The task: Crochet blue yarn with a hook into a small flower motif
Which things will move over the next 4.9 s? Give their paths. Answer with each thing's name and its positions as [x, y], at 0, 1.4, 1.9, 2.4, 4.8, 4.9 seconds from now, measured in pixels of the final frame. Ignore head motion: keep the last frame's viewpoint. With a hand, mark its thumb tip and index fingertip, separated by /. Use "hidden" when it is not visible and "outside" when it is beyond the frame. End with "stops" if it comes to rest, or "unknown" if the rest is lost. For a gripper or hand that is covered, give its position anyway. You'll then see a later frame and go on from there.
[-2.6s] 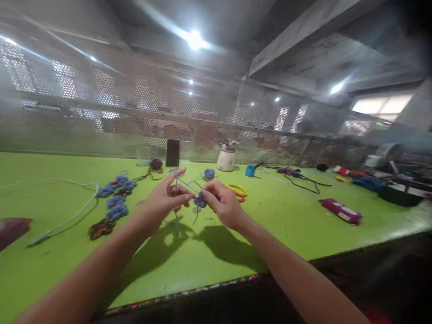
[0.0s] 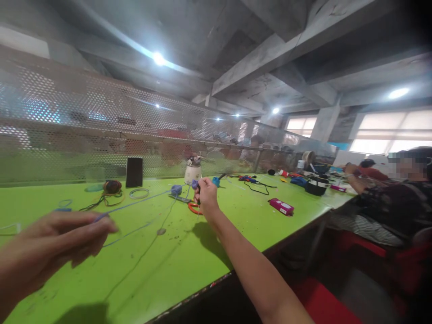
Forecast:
blue crochet flower motif with trailing yarn: [195, 185] hidden hidden [208, 186] [178, 212] [173, 219]
green-handled crochet hook: [198, 191] hidden hidden [212, 190] [186, 212] [182, 217]

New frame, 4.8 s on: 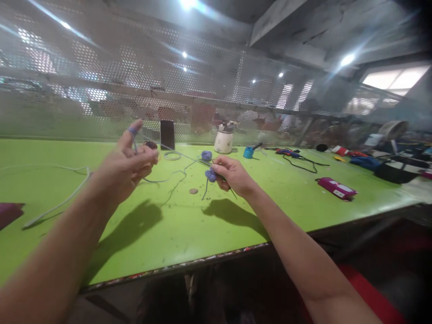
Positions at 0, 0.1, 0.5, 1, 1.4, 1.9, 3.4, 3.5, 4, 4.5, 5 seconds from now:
blue crochet flower motif with trailing yarn: [211, 175] [206, 180] [200, 187] [195, 187] [194, 185] [189, 186] [191, 179] [191, 179] [188, 177] [185, 173] [190, 180]
green-handled crochet hook: [220, 176] [215, 180] [209, 183] [205, 180] [203, 186] [204, 192] [204, 181] [204, 181] [205, 178] [206, 176] [202, 177]
left hand: [162, 156]/[148, 124] [163, 168]/[157, 145] [151, 144]/[164, 152] [172, 155]/[181, 165] [201, 186]/[191, 150] [197, 184]/[187, 153] [195, 182]/[186, 147] [194, 183]/[186, 146] [190, 179]/[178, 144] [190, 174]/[173, 143] [193, 180]/[163, 139]
right hand: [208, 167]/[216, 172] [204, 172]/[212, 176] [199, 176]/[207, 181] [195, 176]/[203, 182] [194, 177]/[200, 184] [194, 182]/[197, 183] [198, 181]/[195, 176] [198, 181]/[195, 176] [200, 181]/[191, 174] [204, 179]/[190, 170] [199, 180]/[190, 169]

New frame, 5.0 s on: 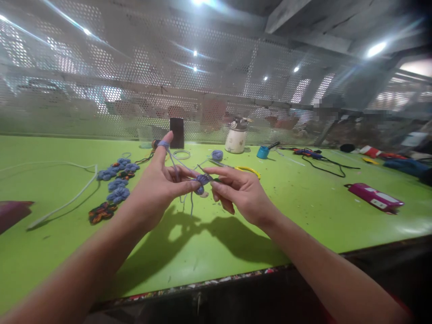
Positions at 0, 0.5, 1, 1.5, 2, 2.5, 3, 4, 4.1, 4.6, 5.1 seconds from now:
blue crochet flower motif with trailing yarn: [202, 183] [201, 182] [203, 181] [203, 184] [201, 186] [198, 193] [203, 179] [202, 179] [202, 179] [198, 178] [203, 178]
green-handled crochet hook: [215, 180] [217, 180] [218, 180] [217, 184] [218, 193] [215, 196] [216, 179] [217, 177] [216, 177] [215, 176] [220, 175]
left hand: [205, 183]/[172, 135] [176, 165]/[175, 166] [199, 174]/[182, 133] [205, 188]/[181, 130] [199, 189]/[193, 140] unknown
right hand: [212, 184]/[201, 170] [216, 187]/[207, 175] [215, 187]/[207, 173] [210, 186]/[200, 175] [205, 186]/[197, 176] [202, 192]/[195, 184] [211, 178]/[204, 164] [215, 181]/[208, 167] [215, 181]/[208, 167] [215, 184]/[207, 170] [219, 182]/[208, 169]

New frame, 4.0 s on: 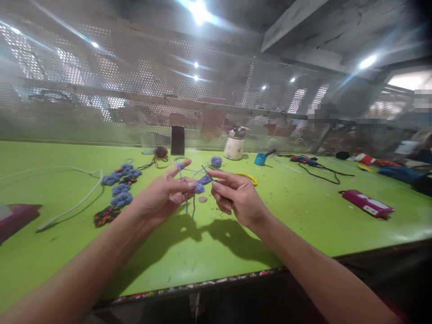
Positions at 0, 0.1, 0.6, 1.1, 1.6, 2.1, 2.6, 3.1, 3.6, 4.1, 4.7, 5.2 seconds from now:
blue crochet flower motif with trailing yarn: [202, 184] [202, 184] [198, 184] [202, 184] [198, 189] [197, 190] [201, 188] [200, 177] [195, 187] [192, 184] [200, 186] [199, 183]
green-handled crochet hook: [215, 183] [215, 182] [213, 182] [218, 181] [221, 188] [219, 190] [219, 189] [216, 192] [216, 189] stops
left hand: [196, 186]/[191, 162] [196, 185]/[192, 161] [196, 182]/[191, 159] [200, 183]/[192, 154] [198, 184]/[192, 158] [201, 183]/[192, 159] [201, 185]/[205, 163] [203, 180]/[186, 145] [196, 181]/[189, 155] [195, 181]/[195, 160] [199, 189]/[203, 177] [200, 176]/[202, 175]
right hand: [213, 186]/[207, 173] [213, 186]/[207, 173] [213, 190]/[206, 176] [217, 187]/[207, 175] [218, 191]/[203, 185] [220, 190]/[202, 186] [218, 190]/[201, 186] [206, 186]/[201, 175] [213, 189]/[198, 181] [212, 194]/[198, 183] [212, 189]/[203, 177] [211, 190]/[202, 177]

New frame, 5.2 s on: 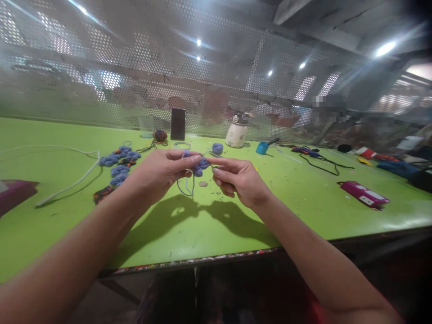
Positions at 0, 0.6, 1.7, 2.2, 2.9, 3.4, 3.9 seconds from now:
green-handled crochet hook: [216, 170] [215, 177] [216, 181] [217, 165] [227, 166] stops
left hand: [202, 159]/[204, 158] [203, 171]/[205, 155] [205, 172]/[216, 162] [205, 163]/[204, 143] [202, 164]/[203, 146] [200, 163]/[201, 147] [201, 165]/[204, 145]
right hand: [213, 173]/[204, 160] [212, 177]/[202, 163] [209, 176]/[202, 165] [214, 168]/[210, 152] [223, 170]/[211, 163] stops

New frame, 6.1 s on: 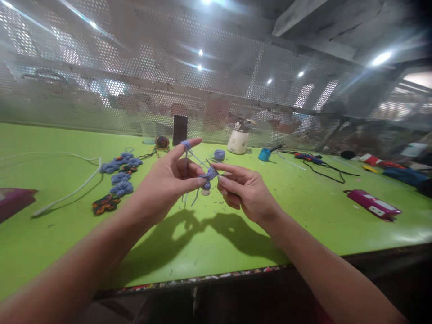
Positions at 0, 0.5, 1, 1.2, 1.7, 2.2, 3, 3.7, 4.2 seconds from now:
green-handled crochet hook: [221, 179] [221, 180] [221, 181] [220, 183] [222, 185] stops
left hand: [213, 180]/[202, 141] [209, 179]/[204, 151] [205, 182]/[201, 152] [207, 181]/[200, 150] [204, 185]/[201, 155] [203, 185]/[203, 158] stops

